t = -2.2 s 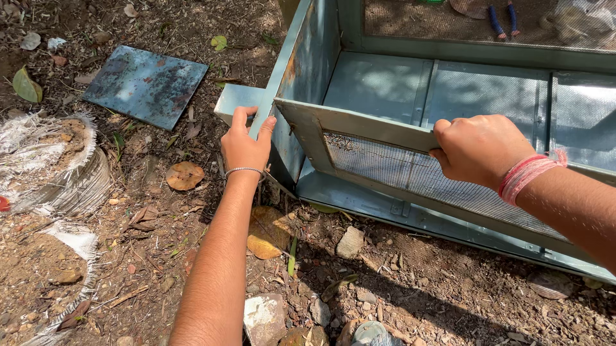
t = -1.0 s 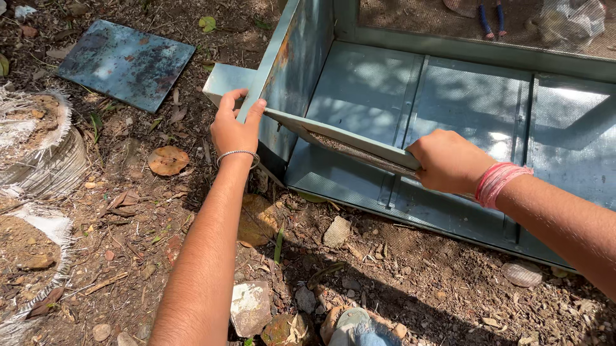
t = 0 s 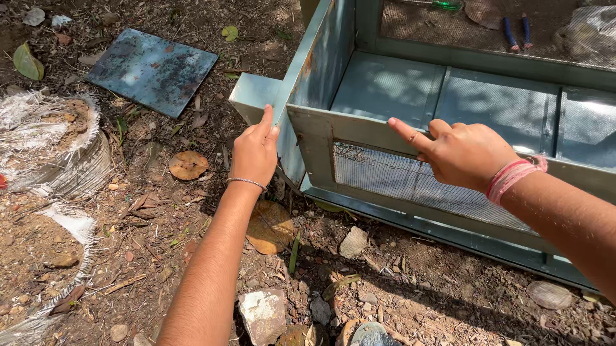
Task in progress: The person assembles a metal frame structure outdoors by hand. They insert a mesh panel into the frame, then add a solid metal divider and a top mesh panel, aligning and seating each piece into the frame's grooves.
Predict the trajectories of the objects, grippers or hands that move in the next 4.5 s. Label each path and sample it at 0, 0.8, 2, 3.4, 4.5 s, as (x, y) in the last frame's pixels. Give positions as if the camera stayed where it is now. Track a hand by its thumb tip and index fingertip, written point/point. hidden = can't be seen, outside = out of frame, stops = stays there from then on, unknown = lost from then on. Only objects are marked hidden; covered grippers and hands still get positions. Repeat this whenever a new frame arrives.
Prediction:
green metal-framed mesh panel: (467, 192) (463, 199) (485, 196) (498, 213) (498, 221)
left hand: (275, 129)/(270, 105) (265, 113)/(258, 95) (364, 142)/(347, 129) (357, 149)/(336, 146) (337, 148)/(317, 151)
right hand: (422, 155)/(390, 122) (417, 152)/(380, 120) (431, 164)/(378, 130) (560, 227)/outside outside

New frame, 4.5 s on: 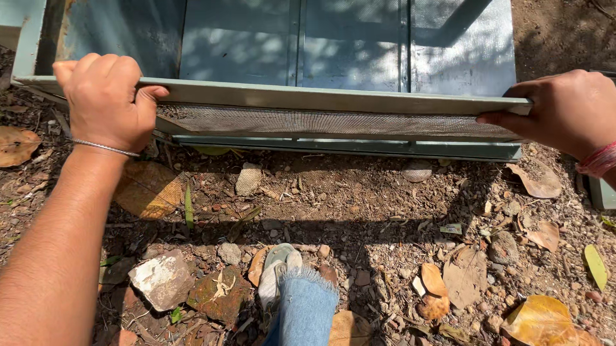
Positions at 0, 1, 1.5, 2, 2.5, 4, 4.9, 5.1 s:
green metal-framed mesh panel: (342, 120) (381, 126) (383, 126) (348, 121) (361, 126) (386, 127) (410, 128) (413, 129)
left hand: (155, 89)/(127, 100) (149, 91)/(124, 101) (154, 102)/(125, 105) (157, 103)/(126, 104) (134, 126)/(128, 93) (123, 115)/(109, 110) (220, 107)/(195, 96) (223, 111)/(196, 95)
right hand: (484, 122)/(506, 102) (496, 122)/(521, 112) (490, 118)/(516, 105) (485, 112)/(508, 98) (486, 113)/(494, 106) (495, 113)/(502, 100) (487, 124)/(513, 107) (489, 125)/(509, 109)

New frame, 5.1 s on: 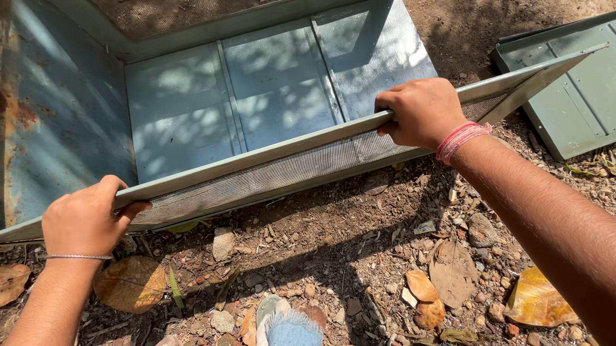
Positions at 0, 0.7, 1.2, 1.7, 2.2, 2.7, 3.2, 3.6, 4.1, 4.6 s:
green metal-framed mesh panel: (318, 160) (327, 118) (326, 167) (332, 158) (321, 163) (317, 159) (324, 146) (265, 122) (243, 143) (246, 154)
left hand: (146, 202)/(115, 199) (181, 200)/(180, 194) (219, 234)/(225, 217) (249, 171)/(253, 153) (274, 146)/(270, 112) (271, 127)/(257, 112) (259, 95)/(247, 101) (204, 60)/(185, 70) (131, 160)/(92, 122) (94, 186)/(69, 168)
right hand: (380, 134)/(389, 116) (437, 153)/(404, 130) (399, 223)/(379, 192) (378, 218)/(359, 177) (377, 207)/(352, 181) (377, 205)/(352, 181) (376, 204)/(362, 170) (390, 90)/(419, 24) (354, 93)/(373, 85) (359, 114)/(370, 98)

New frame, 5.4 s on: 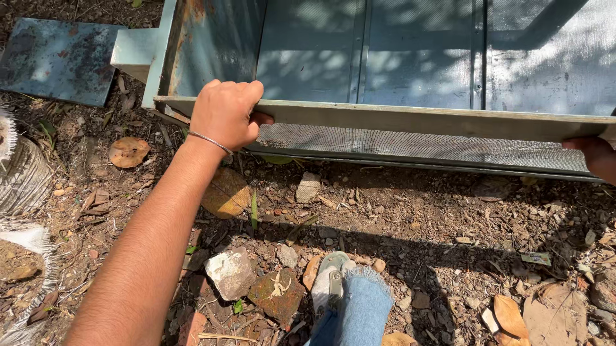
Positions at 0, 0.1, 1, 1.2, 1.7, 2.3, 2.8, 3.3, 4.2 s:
green metal-framed mesh panel: (414, 139) (410, 138) (411, 148) (388, 148) (352, 122) (345, 131) (340, 120) (334, 117) (335, 97)
left hand: (267, 116)/(247, 102) (262, 113)/(241, 100) (221, 122)/(191, 91) (144, 104)/(133, 96) (143, 82)/(151, 98) (170, 97)/(151, 102) (146, 84)/(148, 99) (167, 55)/(143, 62) (181, 56)/(156, 67)
right hand: (540, 131)/(549, 123) (541, 136)/(552, 125) (355, 156)/(363, 104) (295, 152)/(292, 109) (225, 111)/(144, 97) (228, 123)/(154, 113) (233, 114)/(157, 101) (238, 117)/(156, 106) (243, 77)/(181, 48)

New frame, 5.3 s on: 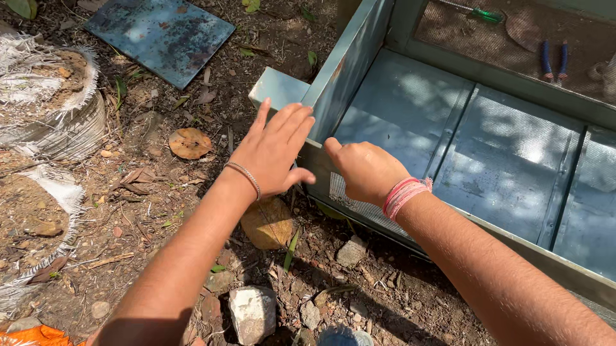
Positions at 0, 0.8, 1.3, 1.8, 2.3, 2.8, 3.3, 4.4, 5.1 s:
green metal-framed mesh panel: (472, 245) (452, 242) (457, 249) (463, 249) (450, 243) (438, 238) (440, 236) (447, 241) (444, 240)
left hand: (306, 163)/(306, 118) (292, 140)/(302, 141) (290, 147)/(299, 144) (288, 143)/(298, 144) (282, 174)/(265, 156) (296, 169)/(285, 175) (283, 177)/(281, 176) (289, 171)/(291, 175) (292, 178)/(279, 173)
right hand: (356, 178)/(342, 157) (346, 175)/(334, 157) (346, 175)/(336, 163) (351, 174)/(329, 156) (333, 187)/(317, 157) (326, 183)/(318, 159) (336, 171)/(321, 154) (338, 169)/(323, 156) (332, 175)/(314, 158)

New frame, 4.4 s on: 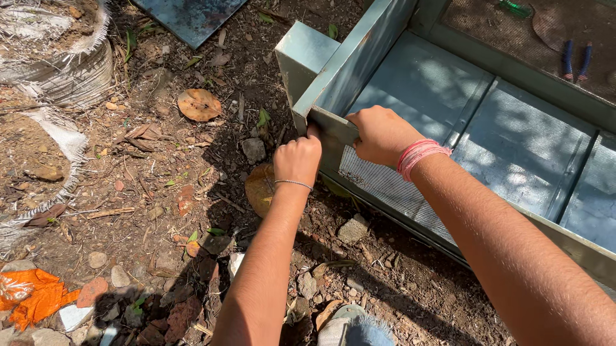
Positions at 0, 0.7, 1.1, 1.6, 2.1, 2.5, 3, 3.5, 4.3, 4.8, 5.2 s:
green metal-framed mesh panel: (467, 226) (463, 225) (457, 228) (458, 230) (454, 234) (451, 239) (464, 235) (461, 235) (468, 244) (463, 243) (461, 246)
left hand: (306, 143)/(307, 148) (311, 149)/(300, 142) (304, 135)/(290, 138) (305, 137)/(294, 140) (312, 136)/(301, 142) (314, 151)/(306, 134) (310, 115)/(321, 97) (314, 119)/(320, 116) (317, 122)/(328, 119) (319, 126)/(327, 127) (318, 122)/(323, 129)
right hand: (362, 144)/(347, 129) (355, 149)/(336, 131) (358, 150)/(334, 133) (360, 153)/(338, 133) (341, 170)/(325, 129) (339, 172)/(318, 113) (340, 161)/(342, 118) (347, 171)/(341, 128) (334, 185)/(326, 137) (336, 174)/(338, 134) (346, 171)/(324, 155)

